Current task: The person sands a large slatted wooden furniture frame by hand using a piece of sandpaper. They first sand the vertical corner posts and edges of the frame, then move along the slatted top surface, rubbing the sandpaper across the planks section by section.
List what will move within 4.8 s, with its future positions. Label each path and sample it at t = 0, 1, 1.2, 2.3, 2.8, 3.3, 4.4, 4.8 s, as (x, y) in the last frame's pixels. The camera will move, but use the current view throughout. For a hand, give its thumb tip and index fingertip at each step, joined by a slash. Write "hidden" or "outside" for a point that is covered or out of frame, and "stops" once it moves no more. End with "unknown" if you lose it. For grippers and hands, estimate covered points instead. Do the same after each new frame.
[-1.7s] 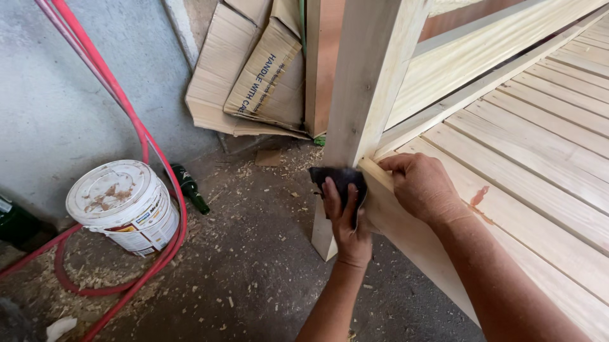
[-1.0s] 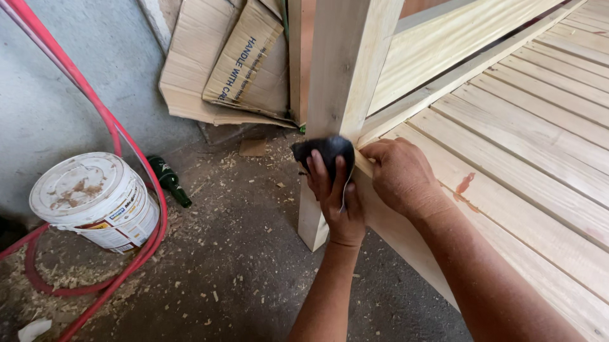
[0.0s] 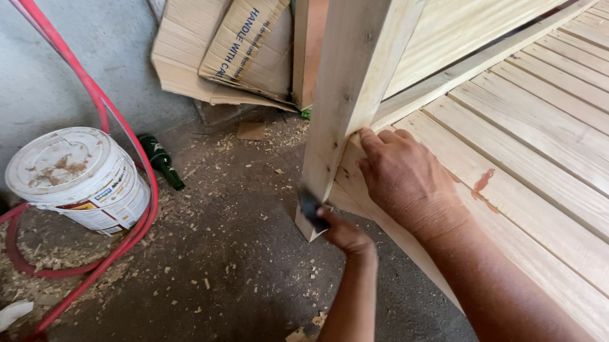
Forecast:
dark gray sandpaper sheet: (311, 209) (300, 211) (297, 203) (320, 241) (324, 230) (318, 228) (320, 224) (318, 230)
left hand: (316, 207)/(311, 199) (304, 209)/(319, 208) (302, 197)/(309, 193) (325, 242)/(317, 224) (324, 247)/(318, 236) (325, 251)/(319, 233) (329, 246)/(327, 226) (328, 251)/(322, 237)
right hand: (362, 161)/(367, 139) (362, 162)/(370, 140) (360, 164)/(368, 140) (359, 158)/(367, 141) (361, 154)/(367, 146) (363, 158)/(367, 150) (380, 167)/(370, 135) (378, 168)/(369, 136)

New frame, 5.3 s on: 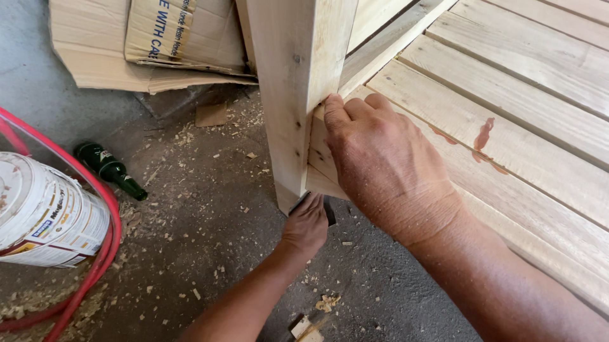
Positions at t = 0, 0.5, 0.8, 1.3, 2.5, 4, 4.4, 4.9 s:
dark gray sandpaper sheet: (326, 211) (330, 208) (306, 203) (306, 202) (275, 182) (296, 212) stops
left hand: (322, 216)/(316, 195) (321, 213)/(317, 191) (323, 219)/(314, 210) (322, 222)/(313, 212) (282, 188)/(279, 174) (274, 200)/(282, 187) stops
right hand: (352, 132)/(340, 95) (347, 132)/(339, 97) (347, 129)/(339, 99) (344, 129)/(340, 104) (331, 132)/(337, 103) (332, 130)/(339, 119) stops

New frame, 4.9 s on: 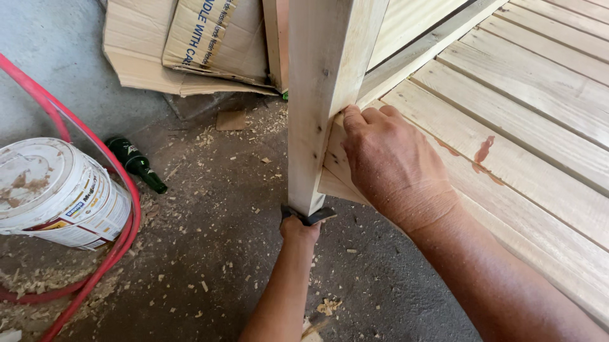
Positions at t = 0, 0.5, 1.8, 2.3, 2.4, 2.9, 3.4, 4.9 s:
dark gray sandpaper sheet: (308, 218) (310, 205) (304, 201) (279, 130) (276, 123) (267, 102) (299, 40) outside
left hand: (289, 208)/(297, 195) (292, 199)/(304, 186) (297, 197)/(301, 197) (291, 102)/(296, 101) (286, 104)/(304, 117) (277, 98)/(282, 103) (310, 40)/(338, 33) outside
right hand: (353, 139)/(359, 130) (350, 134)/(356, 125) (355, 145)/(337, 114) (330, 139)/(323, 124) (335, 129)/(324, 112) (347, 119)/(369, 77) outside outside

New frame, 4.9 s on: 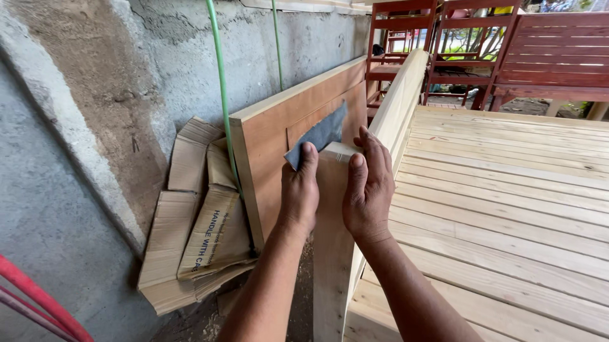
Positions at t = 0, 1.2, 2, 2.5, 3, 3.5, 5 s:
dark gray sandpaper sheet: (319, 135) (345, 126) (300, 200) (316, 199) (306, 160) (327, 127) (318, 138)
left hand: (307, 153)/(320, 165) (333, 124)/(328, 152) (307, 198)/(316, 195) (324, 203)/(329, 191) (311, 171)/(320, 170) (311, 146)/(321, 142) (309, 158)/(314, 147)
right hand: (360, 153)/(363, 129) (361, 153)/(378, 124) (368, 150)/(362, 131) stops

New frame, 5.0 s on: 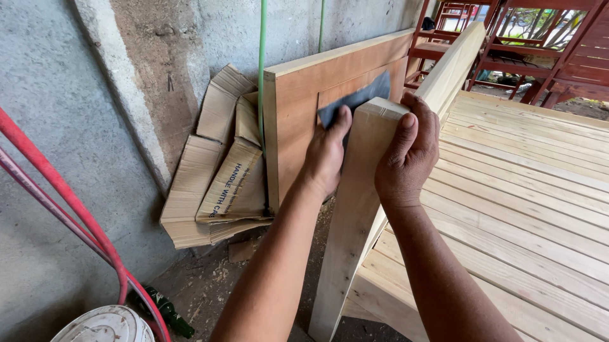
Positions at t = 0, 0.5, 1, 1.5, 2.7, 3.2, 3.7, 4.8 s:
dark gray sandpaper sheet: (354, 101) (369, 84) (359, 91) (348, 101) (317, 214) (318, 246) (319, 267) (325, 278)
left hand: (341, 120)/(348, 110) (351, 88)/(362, 90) (345, 101)/(351, 94) (334, 123)/(345, 118) (324, 207)/(329, 196) (324, 242)/(332, 234) (325, 260)/(339, 260) (322, 274)/(333, 279)
right hand: (412, 114)/(409, 95) (412, 115)/(409, 96) (410, 114)/(408, 97) (409, 114)/(407, 97) (402, 127)/(410, 98) (378, 223)/(377, 215) (348, 274)/(337, 278) (346, 311)/(337, 319)

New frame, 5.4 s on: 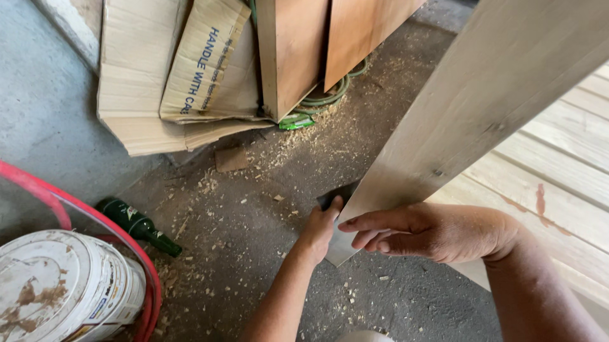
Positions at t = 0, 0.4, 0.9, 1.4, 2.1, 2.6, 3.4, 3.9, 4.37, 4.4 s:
dark gray sandpaper sheet: (337, 198) (329, 211) (330, 207) (332, 209) (326, 220) (330, 216) (333, 209) (326, 216) (321, 221) (317, 226)
left hand: (339, 192)/(354, 200) (335, 203)/(339, 218) (335, 201)/(346, 215) (328, 210)/(341, 214) (328, 208)/(334, 214) (341, 201)/(347, 211) (338, 200)/(346, 209) (324, 216)/(334, 214) (323, 218)/(331, 216) (320, 220)/(327, 219)
right hand: (380, 249)/(343, 227) (375, 264)/(345, 248) (373, 256)/(335, 245) (368, 259)/(343, 260) (372, 261)/(361, 273) (372, 265)/(360, 276) (369, 264)/(353, 271) (368, 259)/(351, 267) (368, 264)/(364, 278) (367, 265)/(365, 278)

